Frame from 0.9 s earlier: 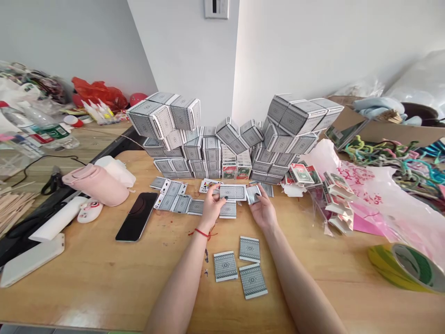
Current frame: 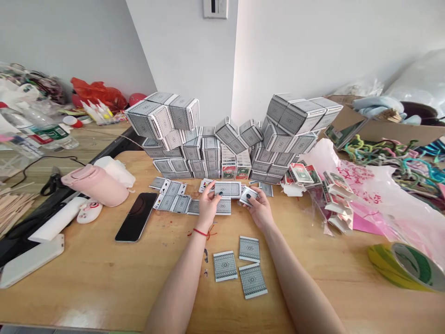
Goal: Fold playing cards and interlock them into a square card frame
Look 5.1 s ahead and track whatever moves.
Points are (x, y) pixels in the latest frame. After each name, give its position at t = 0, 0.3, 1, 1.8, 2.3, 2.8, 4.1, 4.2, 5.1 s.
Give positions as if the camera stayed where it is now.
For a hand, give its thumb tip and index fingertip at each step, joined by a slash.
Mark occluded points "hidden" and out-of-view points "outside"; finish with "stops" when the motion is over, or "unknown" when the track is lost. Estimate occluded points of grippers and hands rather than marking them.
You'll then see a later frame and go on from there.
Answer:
folded grey-backed playing card: (248, 196) (247, 196) (243, 202) (243, 198) (235, 190) (231, 191) (221, 180) stops
grey-backed playing card: hidden hidden hidden hidden hidden (242, 191) (251, 211) (250, 211) (243, 211)
left hand: (221, 195)/(216, 181) (224, 197)/(219, 183) (225, 200)/(224, 186) (226, 198)/(223, 185) (218, 195)/(212, 182) (214, 192)/(209, 187) (215, 192)/(211, 185) (216, 192)/(211, 185) (217, 194)/(214, 188)
right hand: (250, 197)/(252, 189) (248, 198)/(250, 189) (243, 201)/(242, 193) (251, 195)/(249, 187) (245, 203)/(240, 194) (248, 202)/(240, 195) (257, 205)/(263, 215) (256, 205)/(261, 215) (246, 206)/(241, 204)

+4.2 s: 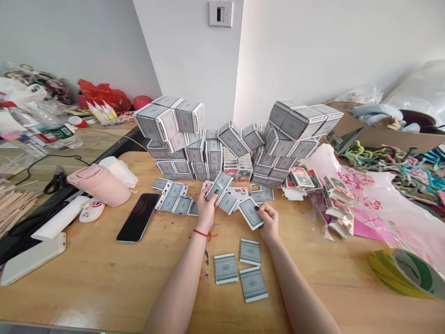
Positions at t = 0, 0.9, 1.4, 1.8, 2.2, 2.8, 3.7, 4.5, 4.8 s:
interlocked playing card assembly: (222, 192) (221, 192) (222, 193) (221, 193) (222, 193) (223, 194) (228, 196) stops
grey-backed playing card: (251, 213) (244, 214) (244, 216) (246, 209) (249, 202) (248, 204) stops
left hand: (217, 194)/(213, 187) (219, 196)/(216, 190) (220, 198)/(218, 191) (219, 197)/(218, 191) (220, 198)/(219, 191) (221, 200)/(220, 190) (227, 202)/(226, 193) (233, 204)/(226, 198) (233, 204)/(227, 198)
right hand: (257, 208)/(262, 218) (248, 209)/(242, 207) (247, 211)/(240, 210) (249, 205)/(247, 206) (251, 199)/(251, 201) (250, 200)/(253, 205) (248, 200)/(251, 205) (248, 200)/(248, 203) (247, 201)/(247, 201)

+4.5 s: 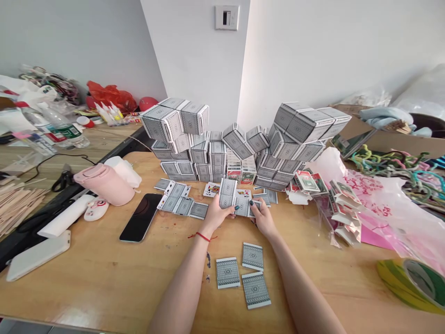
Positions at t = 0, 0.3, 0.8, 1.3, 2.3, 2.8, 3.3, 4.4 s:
interlocked playing card assembly: (233, 198) (233, 198) (234, 198) (233, 198) (234, 200) (235, 200) (235, 200) (240, 211)
folded grey-backed playing card: (228, 189) (229, 189) (229, 189) (229, 189) (229, 189) (230, 190) (231, 191) (242, 225)
left hand: (236, 207)/(229, 200) (236, 207)/(230, 200) (236, 207)/(230, 200) (235, 207)/(230, 201) (235, 209)/(228, 202) (236, 208)/(230, 201) (237, 209)/(231, 201) (229, 214)/(239, 196)

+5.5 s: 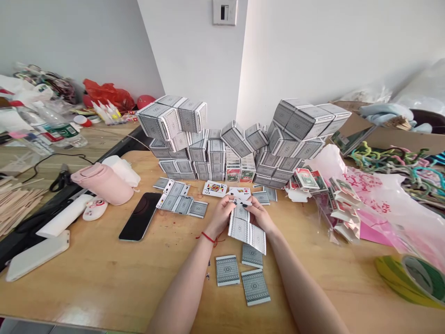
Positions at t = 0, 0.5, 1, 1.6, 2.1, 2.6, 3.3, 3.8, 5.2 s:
interlocked playing card assembly: (245, 229) (258, 224) (260, 223) (244, 198) (245, 204) stops
folded grey-backed playing card: (257, 238) (274, 235) hidden hidden hidden hidden hidden hidden hidden
left hand: (237, 207)/(239, 203) (241, 212)/(243, 202) (247, 214)/(246, 214) (229, 202)/(231, 201) (223, 196)/(229, 191) (232, 205)/(236, 201) (236, 207)/(236, 208) (232, 204)/(233, 208) (231, 202)/(233, 206)
right hand: (246, 207)/(250, 207) (249, 207)/(252, 206) (248, 213)/(250, 210) (268, 194)/(251, 197) (257, 202)/(257, 196) (248, 206)/(256, 193) (249, 209)/(257, 195) (247, 207)/(255, 197) (255, 200)/(250, 201)

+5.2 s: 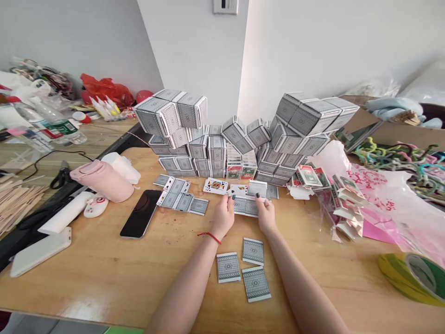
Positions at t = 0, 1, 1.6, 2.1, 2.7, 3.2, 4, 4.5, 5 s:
interlocked playing card assembly: (249, 202) (233, 191) (231, 189) (230, 189) (229, 191) (230, 193) (231, 194) stops
four of spades playing card: (238, 189) (248, 192) (255, 191) (256, 192) (253, 196) (253, 197) stops
left hand: (232, 199)/(234, 204) (217, 189)/(217, 200) (215, 188)/(213, 198) (214, 189)/(213, 198) (211, 190)/(213, 198) (212, 189)/(213, 198) (214, 190)/(213, 200) stops
right hand: (256, 197)/(251, 199) (245, 204)/(249, 205) (260, 196)/(260, 197) (260, 196)/(260, 200) (257, 199)/(260, 203) (257, 200)/(262, 205) (258, 199)/(261, 205) stops

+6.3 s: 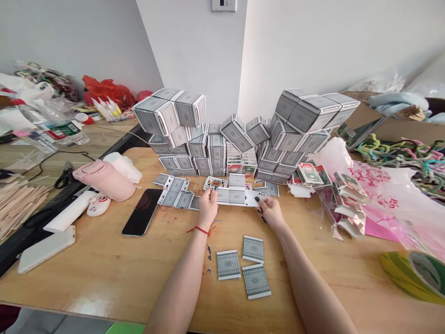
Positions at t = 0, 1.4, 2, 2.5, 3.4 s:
interlocked playing card assembly: (234, 194) (241, 204) (240, 209) stops
left hand: (216, 191)/(216, 199) (230, 203)/(230, 195) (231, 204)/(233, 199) (235, 204)/(235, 200) (236, 206)/(237, 199)
right hand: (256, 198)/(260, 205) (267, 192)/(261, 186) (257, 199)/(258, 199) (251, 200)/(255, 205) (254, 198)/(259, 204)

